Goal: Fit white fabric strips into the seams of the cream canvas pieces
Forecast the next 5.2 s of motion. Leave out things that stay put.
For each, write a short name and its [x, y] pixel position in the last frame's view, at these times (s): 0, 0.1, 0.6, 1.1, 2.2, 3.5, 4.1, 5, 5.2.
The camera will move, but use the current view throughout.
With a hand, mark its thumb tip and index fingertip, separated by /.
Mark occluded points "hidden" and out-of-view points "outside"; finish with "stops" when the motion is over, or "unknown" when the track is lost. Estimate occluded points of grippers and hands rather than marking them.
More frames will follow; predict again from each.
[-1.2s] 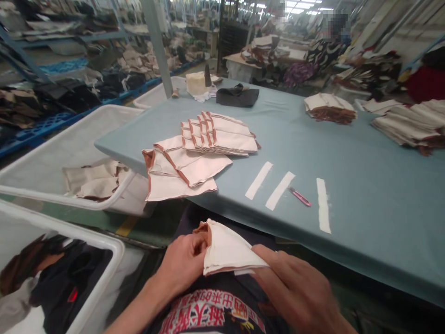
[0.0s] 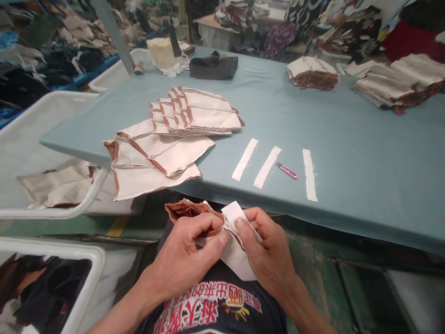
cream canvas pouch with brown lining: [219, 239] [223, 240] [231, 243] [228, 248] [206, 242] [202, 228] [209, 232] [209, 238] [209, 237]
white fabric strip: [236, 217] [238, 218] [245, 219] [241, 218] [227, 252] [227, 217] [226, 229] [228, 236] [228, 235]
left hand: [225, 232]/[216, 253] [227, 232]/[217, 253] [238, 237]/[235, 254] [234, 237]/[227, 249] [205, 232]/[203, 251] [213, 223]/[216, 244] [220, 220]/[214, 243] [202, 217]/[224, 238] [207, 222]/[223, 240]
right hand: [236, 220]/[234, 232] [234, 224]/[234, 235] [239, 227]/[237, 235] [235, 225]/[237, 238] [224, 248]/[223, 258] [224, 215]/[220, 225] [225, 231]/[221, 240] [226, 235]/[227, 245] [225, 234]/[226, 242]

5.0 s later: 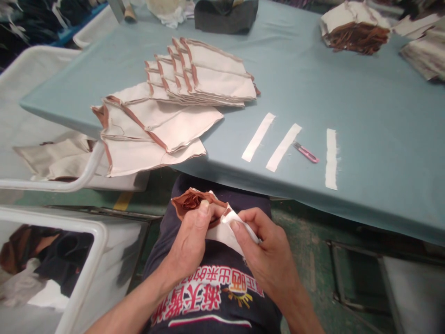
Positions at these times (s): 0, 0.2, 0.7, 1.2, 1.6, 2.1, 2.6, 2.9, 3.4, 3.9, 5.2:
white fabric strip: [236, 222] [237, 221] [234, 219] [235, 217] [231, 220] [228, 221] [223, 222] [224, 222] [228, 220] [227, 221] [220, 226]
left hand: [208, 201]/[232, 223] [214, 206]/[230, 225] [224, 220]/[229, 224] [225, 215]/[227, 225] [220, 216]/[220, 229] [215, 211]/[214, 232] [215, 213]/[209, 231] [215, 208]/[211, 230] [226, 224]/[220, 225] [220, 223]/[218, 225] [212, 225]/[211, 233]
right hand: [234, 221]/[235, 231] [233, 220]/[234, 228] [230, 218]/[231, 228] [229, 217]/[231, 226] [226, 221]/[228, 232] [224, 221]/[227, 231] [218, 224]/[226, 233] [219, 224]/[227, 233] [222, 221]/[226, 229] stops

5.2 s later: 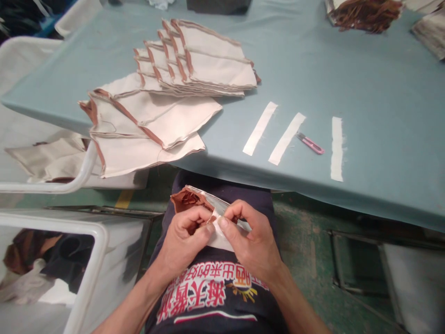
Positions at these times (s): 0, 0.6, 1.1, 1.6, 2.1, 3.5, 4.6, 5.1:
cream canvas pouch with brown lining: [211, 220] [209, 225] [227, 235] [236, 272] [220, 255] [222, 249] [232, 248] [231, 245]
white fabric strip: [222, 225] [220, 235] [245, 246] [264, 294] [240, 279] [251, 299] [237, 310] [235, 290]
left hand: [214, 224]/[213, 232] [211, 231]/[213, 238] [224, 220]/[220, 229] [235, 242]/[235, 257] [213, 229]/[226, 237] [223, 240]/[234, 235] [246, 248]/[208, 257] [242, 238]/[213, 248]
right hand: [222, 218]/[226, 228] [219, 225]/[225, 230] [231, 202]/[236, 216] [249, 243]/[238, 215] [225, 225]/[246, 234] [248, 247]/[256, 255] [245, 249]/[257, 264] [242, 228]/[254, 249]

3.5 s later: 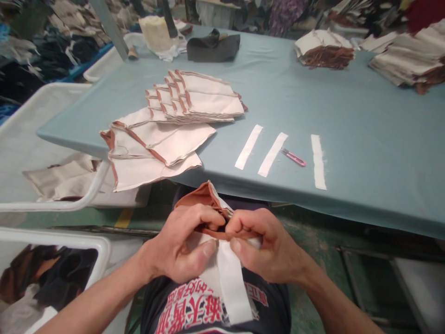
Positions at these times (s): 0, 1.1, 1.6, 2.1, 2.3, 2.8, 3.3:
cream canvas pouch with brown lining: [212, 243] [220, 242] [220, 241] [220, 239] [222, 236] [219, 243] [223, 234]
white fabric strip: [234, 282] [223, 290] [223, 279] [217, 299] [228, 299] [211, 286] [190, 264]
left hand: [213, 236]/[222, 231] [229, 239]/[200, 250] [227, 232]/[206, 246] [228, 259]/[198, 269] [237, 272]/[203, 274] [217, 242]/[190, 250] [191, 208]/[176, 224]
right hand: [234, 241]/[239, 248] [230, 242]/[241, 256] [229, 227]/[241, 246] [228, 254]/[236, 272] [232, 266]/[242, 274] [235, 227]/[248, 245] [260, 232]/[268, 239]

